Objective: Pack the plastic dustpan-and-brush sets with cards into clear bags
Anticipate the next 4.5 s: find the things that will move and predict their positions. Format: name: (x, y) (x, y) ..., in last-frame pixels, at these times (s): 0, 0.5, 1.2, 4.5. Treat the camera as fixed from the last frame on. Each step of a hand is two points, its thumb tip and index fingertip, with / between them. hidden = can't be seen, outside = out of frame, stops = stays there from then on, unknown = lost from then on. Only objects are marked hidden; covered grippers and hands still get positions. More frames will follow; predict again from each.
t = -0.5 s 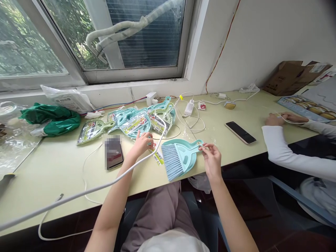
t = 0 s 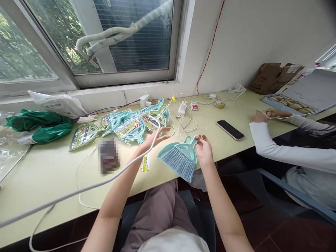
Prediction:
teal dustpan-and-brush set: (180, 157) (178, 159) (161, 143) (158, 136)
right hand: (197, 135)/(201, 136) (188, 139)/(186, 133) (165, 126)/(165, 120) (191, 155)/(189, 152)

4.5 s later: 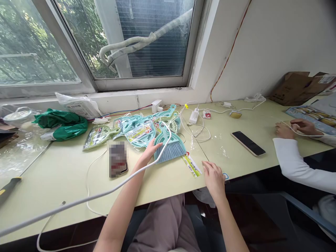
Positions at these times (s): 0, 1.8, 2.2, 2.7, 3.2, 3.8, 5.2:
teal dustpan-and-brush set: (168, 143) (169, 144) (170, 142) (171, 142) (175, 144) (182, 145) (253, 185)
colourful printed label card: (192, 165) (171, 150) (171, 150) (172, 149) (176, 150) (183, 152) (260, 193)
left hand: (163, 143)/(159, 137) (165, 144)/(161, 135) (168, 148)/(165, 137) (168, 148)/(167, 136) (172, 150)/(171, 139) (176, 146)/(174, 138) (206, 152)/(210, 149)
right hand: (203, 168)/(200, 163) (177, 145)/(176, 146) (177, 145)/(182, 132) (181, 151)/(179, 147) (187, 152)/(184, 148) (188, 152)/(187, 149) (267, 197)/(263, 191)

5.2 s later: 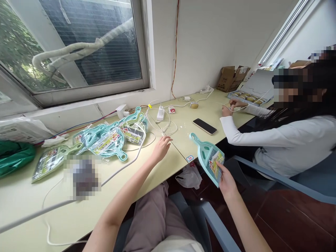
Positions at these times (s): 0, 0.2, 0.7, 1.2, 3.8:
teal dustpan-and-brush set: (210, 159) (221, 164) (214, 166) (210, 166) (168, 170)
colourful printed label card: (216, 163) (228, 169) (221, 170) (215, 170) (167, 173)
clear plastic bag: (176, 134) (176, 136) (179, 159) (169, 160) (163, 168)
left hand: (171, 143)/(174, 141) (174, 148)/(175, 143) (166, 173)/(171, 160) (153, 158)/(161, 153) (161, 162)/(163, 161)
right hand: (219, 164)/(217, 161) (226, 168)/(224, 166) (219, 170)/(217, 166) (214, 168)/(212, 165) (170, 169)/(173, 161)

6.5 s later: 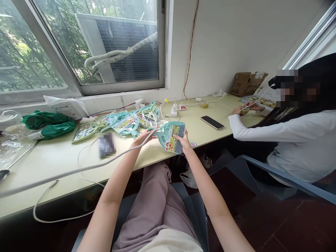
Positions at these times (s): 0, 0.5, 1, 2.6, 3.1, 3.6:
teal dustpan-and-brush set: (171, 136) (165, 133) (162, 130) (151, 132) (155, 135) (153, 144)
colourful printed label card: (173, 139) (169, 134) (167, 130) (157, 131) (160, 134) (156, 139)
clear plastic bag: (164, 138) (159, 134) (158, 133) (152, 133) (155, 137) (153, 146)
left hand: (156, 129)/(157, 127) (150, 127)/(153, 127) (148, 126)/(150, 127) (136, 122)/(147, 123) (128, 119)/(139, 118) (146, 128)/(148, 126)
right hand: (174, 135)/(182, 127) (169, 132)/(172, 124) (168, 128)/(173, 124) (157, 128)/(166, 122) (159, 130)/(164, 120) (151, 135)/(146, 124)

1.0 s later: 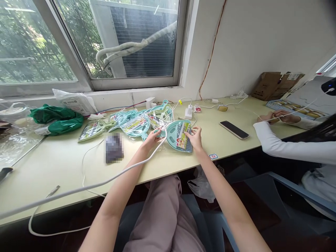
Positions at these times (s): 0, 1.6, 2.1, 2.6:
teal dustpan-and-brush set: (177, 136) (165, 137) (169, 141) (167, 153)
colourful printed label card: (183, 136) (173, 138) (175, 139) (170, 147)
clear plastic bag: (172, 139) (166, 139) (169, 143) (167, 154)
left hand: (162, 130)/(163, 130) (150, 126)/(161, 127) (140, 120)/(152, 119) (160, 132)/(162, 130)
right hand: (184, 133)/(190, 129) (173, 134)/(183, 126) (174, 135)/(180, 123) (165, 141)/(159, 127)

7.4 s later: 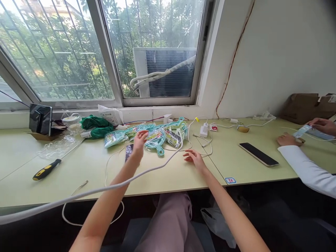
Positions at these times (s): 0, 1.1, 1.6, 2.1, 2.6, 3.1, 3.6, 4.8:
bagged teal dustpan set with card: (155, 140) (165, 148) (176, 154) (182, 163) (180, 162) (181, 159) stops
right hand: (187, 153)/(185, 152) (181, 156)/(181, 152) (193, 138)/(191, 139) (182, 144)/(179, 144) (185, 178)/(180, 166) (186, 169)/(186, 170) (187, 166)/(186, 170) (189, 168)/(187, 170)

